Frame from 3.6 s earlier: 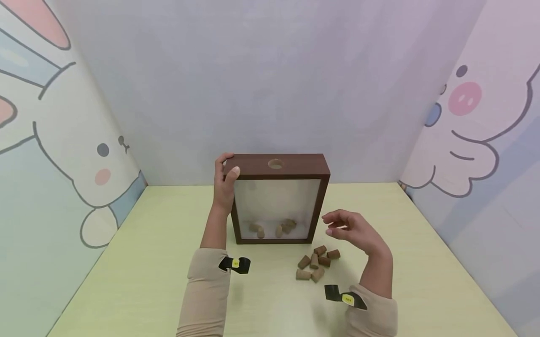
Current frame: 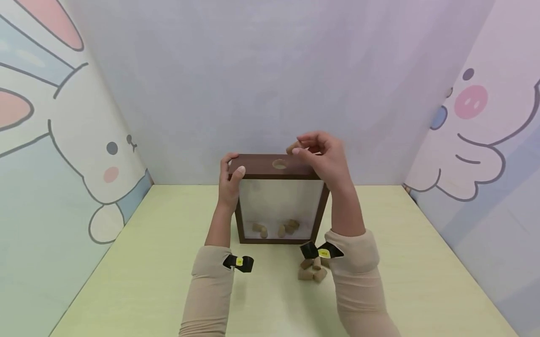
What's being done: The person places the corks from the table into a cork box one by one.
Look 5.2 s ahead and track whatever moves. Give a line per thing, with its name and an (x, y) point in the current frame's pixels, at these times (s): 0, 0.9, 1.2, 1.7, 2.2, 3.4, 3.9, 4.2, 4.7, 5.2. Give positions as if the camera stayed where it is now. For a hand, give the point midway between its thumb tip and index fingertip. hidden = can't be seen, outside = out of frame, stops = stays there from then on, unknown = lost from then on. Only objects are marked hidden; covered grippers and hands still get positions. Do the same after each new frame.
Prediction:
brown cork: hidden hidden (322, 250) (322, 250) (322, 250) (323, 250) (324, 235) (330, 214) (345, 179) (317, 149)
right hand: (298, 145) (289, 158) (308, 172) (328, 206) (333, 232) (328, 254) (329, 238) (336, 215) (356, 177) (324, 146)

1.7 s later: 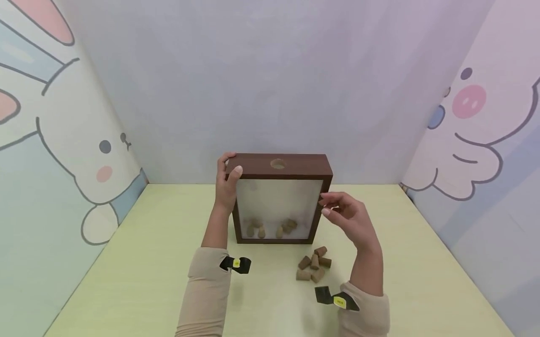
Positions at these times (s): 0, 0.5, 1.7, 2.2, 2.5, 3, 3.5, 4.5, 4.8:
brown cork: (321, 251) (321, 251) (321, 251) (323, 236) (328, 215) (345, 180) (317, 150) (282, 162) hidden
right hand: (326, 207) (331, 232) (326, 254) (327, 238) (334, 215) (355, 178) (323, 146) (282, 154) (291, 161)

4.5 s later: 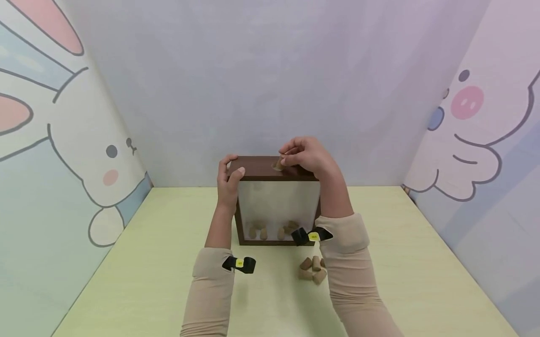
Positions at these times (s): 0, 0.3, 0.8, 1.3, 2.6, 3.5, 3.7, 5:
dark brown cork: (323, 263) (323, 263) (323, 263) (323, 263) (327, 264) (302, 221) (296, 214) (282, 163)
right hand: (281, 156) (290, 162) (323, 197) (330, 237) (331, 264) (304, 227) (299, 216) (281, 159)

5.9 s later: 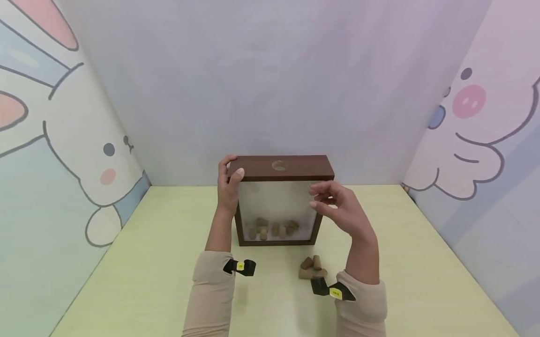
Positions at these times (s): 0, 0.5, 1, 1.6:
right hand: (314, 199) (318, 226) (320, 246) (320, 262)

